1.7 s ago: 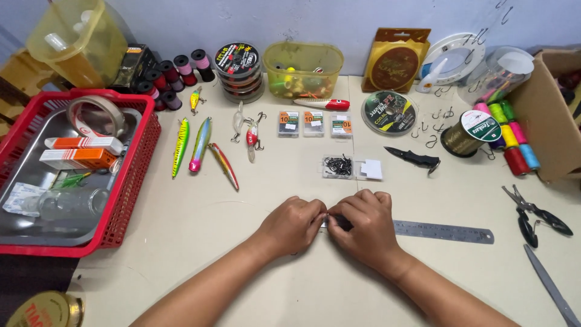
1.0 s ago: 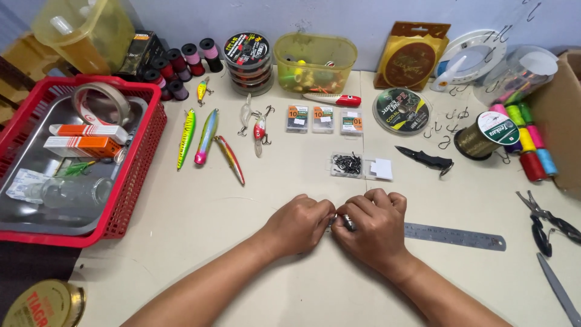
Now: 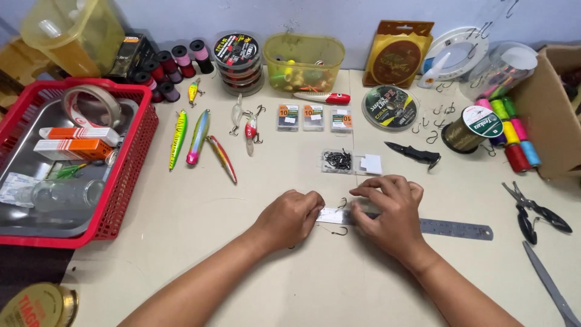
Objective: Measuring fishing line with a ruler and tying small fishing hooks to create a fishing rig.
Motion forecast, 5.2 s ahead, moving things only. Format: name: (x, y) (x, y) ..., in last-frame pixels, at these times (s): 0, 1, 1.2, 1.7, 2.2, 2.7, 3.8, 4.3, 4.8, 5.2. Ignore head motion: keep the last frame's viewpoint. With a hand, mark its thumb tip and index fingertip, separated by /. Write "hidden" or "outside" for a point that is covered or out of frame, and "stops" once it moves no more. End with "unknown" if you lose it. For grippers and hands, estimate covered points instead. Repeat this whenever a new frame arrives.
fishing line rig with small hooks: (332, 223) (331, 224) (332, 223) (330, 222) (328, 222) (331, 223) (326, 218) (327, 218) (330, 221) (327, 211)
right hand: (353, 203)/(353, 195) (342, 209)/(344, 209) (343, 211)/(346, 213) (341, 213)/(346, 220) (337, 213)/(344, 224) (349, 207)/(353, 217) (334, 206)/(333, 209) (335, 207)/(334, 208) (348, 198)/(345, 195) (334, 202)/(322, 210)

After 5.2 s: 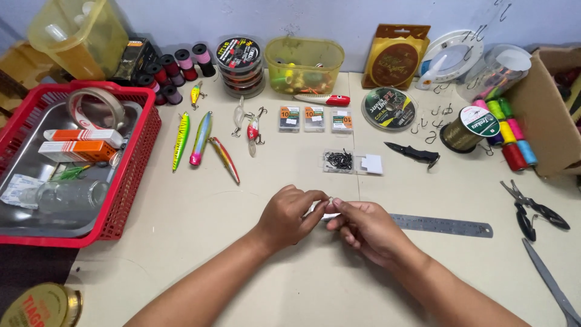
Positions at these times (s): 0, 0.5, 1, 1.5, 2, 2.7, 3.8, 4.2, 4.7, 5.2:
fishing line rig with small hooks: (329, 211) (334, 211) (335, 214) (331, 214) (328, 216) (322, 225) (320, 222) (321, 212) (335, 215) (346, 208)
left hand: (326, 202)/(326, 198) (326, 206)/(328, 202) (323, 202)/(327, 196) (315, 203)/(319, 203) (320, 203)/(322, 201) (306, 208)/(308, 208) (300, 194)/(304, 186) (290, 172)/(292, 154) (332, 200)/(332, 171) (335, 216)/(334, 200)
right hand: (336, 201)/(323, 209) (339, 199)/(331, 205) (346, 198)/(342, 205) (341, 198)/(341, 206) (338, 204)/(337, 207) (339, 212)/(338, 208) (365, 184)/(357, 187) (362, 185)/(354, 181) (336, 207)/(333, 181) (361, 184)/(355, 179)

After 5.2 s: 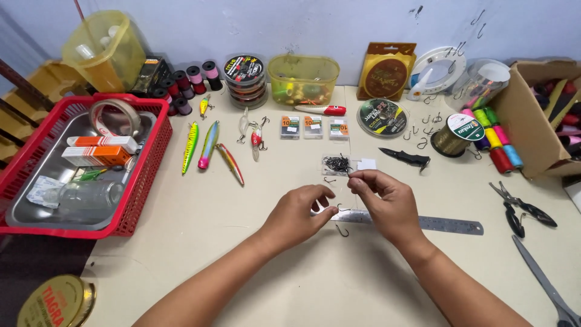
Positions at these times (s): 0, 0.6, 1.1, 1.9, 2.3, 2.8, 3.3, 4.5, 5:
fishing line rig with small hooks: (342, 203) (397, 203) (377, 258) (368, 244) (374, 236) (336, 209) stops
left hand: (333, 211)/(331, 196) (343, 215)/(344, 214) (321, 240)/(322, 240) (318, 216)/(322, 213) (308, 206)/(311, 204) (299, 200)/(304, 196) (303, 205)/(305, 203) stops
right hand: (356, 181)/(350, 176) (460, 205)/(454, 202) (426, 272)/(420, 268) (357, 227)/(352, 221) (364, 210)/(359, 206) (346, 211)/(341, 207) stops

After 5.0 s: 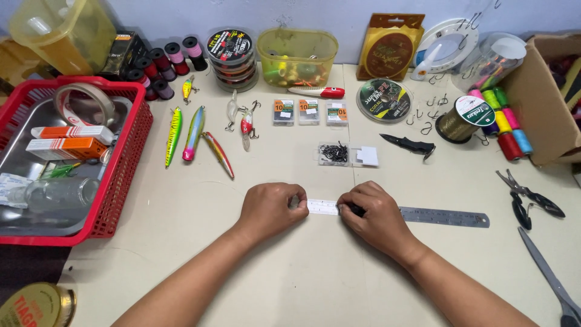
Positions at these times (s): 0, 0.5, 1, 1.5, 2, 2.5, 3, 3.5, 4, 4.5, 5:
fishing line rig with small hooks: (334, 204) (334, 205) (340, 205) (353, 219) (354, 220) (358, 220) stops
left hand: (302, 201)/(303, 200) (301, 199)/(301, 201) (303, 201)/(303, 199) (303, 201)/(305, 199) (302, 201)/(304, 200) (303, 201)/(305, 199) (304, 200)/(304, 200) (303, 199)/(303, 198) (302, 201)/(303, 199) (309, 195)/(312, 191) (347, 173)/(351, 171)
right hand: (342, 204)/(340, 203) (343, 204)/(340, 203) (350, 204)/(346, 202) (368, 203)/(365, 202) (372, 204)/(370, 202) (382, 203)/(380, 203) (382, 204)/(379, 203) (381, 204)/(379, 203) (381, 205)/(378, 203) (382, 202)/(381, 197) (374, 179)/(366, 174)

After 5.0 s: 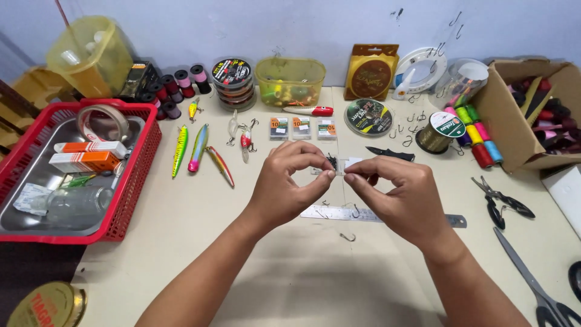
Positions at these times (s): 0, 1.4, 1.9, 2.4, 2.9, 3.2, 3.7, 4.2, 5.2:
fishing line rig with small hooks: (341, 211) (330, 225) (330, 224) (331, 225) (332, 225) (331, 226) (331, 228) (328, 228) (334, 223)
left hand: (330, 172)/(333, 171) (342, 181)/(335, 164) (344, 181)/(341, 169) (340, 179)/(340, 170) (340, 178)/(345, 171) (332, 178)/(336, 168) (336, 191)/(333, 162) (335, 202)/(331, 170) (334, 183)/(340, 175)
right hand: (351, 176)/(345, 172) (341, 176)/(340, 174) (345, 172)/(343, 172) (343, 173)/(340, 170) (345, 174)/(341, 168) (346, 180)/(343, 170) (348, 179)/(342, 181) (345, 193)/(340, 197) (347, 178)/(339, 180)

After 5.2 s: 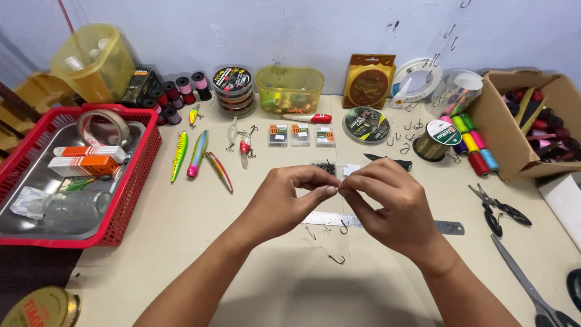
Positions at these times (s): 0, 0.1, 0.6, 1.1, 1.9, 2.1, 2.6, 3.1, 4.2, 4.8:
left hand: (334, 189)/(340, 182) (333, 188)/(339, 183) (332, 190)/(337, 188) (329, 189)/(333, 188) (331, 197)/(332, 199) (330, 195)/(334, 196) (334, 193)/(337, 194) (327, 185)/(333, 189) (340, 193)/(344, 195) (341, 191)/(345, 189)
right hand: (347, 185)/(339, 186) (345, 183)/(337, 187) (344, 190)/(342, 195) (343, 185)/(340, 186) (338, 193)/(337, 196) (339, 190)/(338, 193) (342, 187)/(340, 192) (346, 183)/(345, 188) (350, 200)/(350, 203) (357, 188)/(353, 191)

